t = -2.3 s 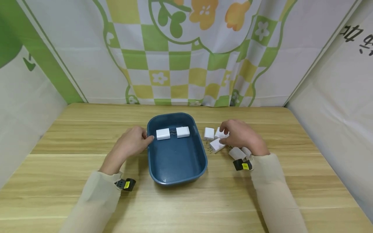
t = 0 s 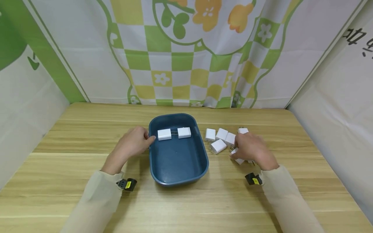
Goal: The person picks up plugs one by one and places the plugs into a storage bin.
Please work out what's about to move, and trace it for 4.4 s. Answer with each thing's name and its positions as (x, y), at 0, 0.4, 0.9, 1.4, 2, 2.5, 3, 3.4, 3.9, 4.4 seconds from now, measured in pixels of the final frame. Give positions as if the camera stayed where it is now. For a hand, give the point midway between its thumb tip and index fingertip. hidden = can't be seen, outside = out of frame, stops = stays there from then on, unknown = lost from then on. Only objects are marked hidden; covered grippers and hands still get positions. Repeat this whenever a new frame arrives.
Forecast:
white charger plug: (237, 157) (237, 157) (237, 156) (236, 150) (234, 147) (234, 144) (233, 141) (233, 140) stops
right hand: (228, 153) (228, 155) (229, 155) (229, 151) (228, 147) (226, 143) (224, 140) (223, 138) stops

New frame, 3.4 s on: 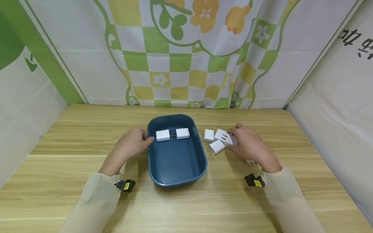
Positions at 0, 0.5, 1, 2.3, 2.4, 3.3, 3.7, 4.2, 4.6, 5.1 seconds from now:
white charger plug: (231, 140) (230, 139) (230, 138) (216, 129) (214, 129) (198, 129) (191, 130) (184, 133) (180, 135) (177, 138)
right hand: (221, 139) (220, 138) (220, 137) (206, 127) (204, 127) (189, 129) (182, 130) (176, 133) (172, 135) (170, 138)

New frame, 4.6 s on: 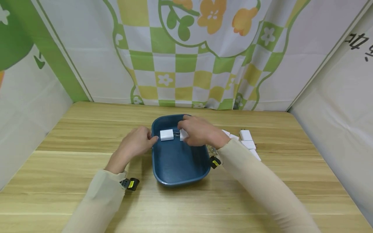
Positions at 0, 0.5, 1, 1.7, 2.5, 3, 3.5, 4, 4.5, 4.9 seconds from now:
white charger plug: (184, 135) (181, 138) (182, 140) (185, 141) (187, 144) stops
right hand: (177, 134) (174, 138) (176, 139) (180, 139) (181, 142) (181, 142) (180, 140) (180, 139) (180, 136) (184, 134)

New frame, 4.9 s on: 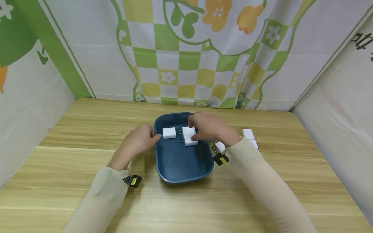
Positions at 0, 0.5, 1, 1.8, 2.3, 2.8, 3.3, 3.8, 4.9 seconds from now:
white charger plug: (220, 147) (220, 147) (220, 147) (220, 147) (219, 146) (220, 147) (220, 146) (221, 141) (221, 138)
right hand: (186, 132) (197, 133) (207, 137) (212, 143) (214, 146) (214, 147) (213, 147) (214, 141) (211, 138)

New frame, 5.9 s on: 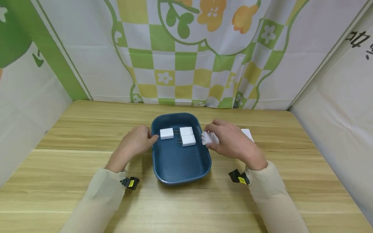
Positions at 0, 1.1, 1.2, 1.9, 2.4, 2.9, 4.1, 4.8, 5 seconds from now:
white charger plug: (210, 138) (193, 143) (192, 143) (188, 148) (188, 150) (189, 152) (189, 150) stops
right hand: (200, 139) (185, 144) (184, 144) (181, 148) (181, 150) (182, 152) (182, 149) (182, 147) (184, 146)

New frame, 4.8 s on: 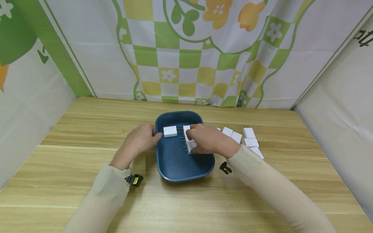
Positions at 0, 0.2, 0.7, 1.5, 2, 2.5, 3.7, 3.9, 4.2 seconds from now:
right hand: (186, 145) (187, 145) (196, 143) (214, 139) (219, 141) (225, 141) (227, 143) stops

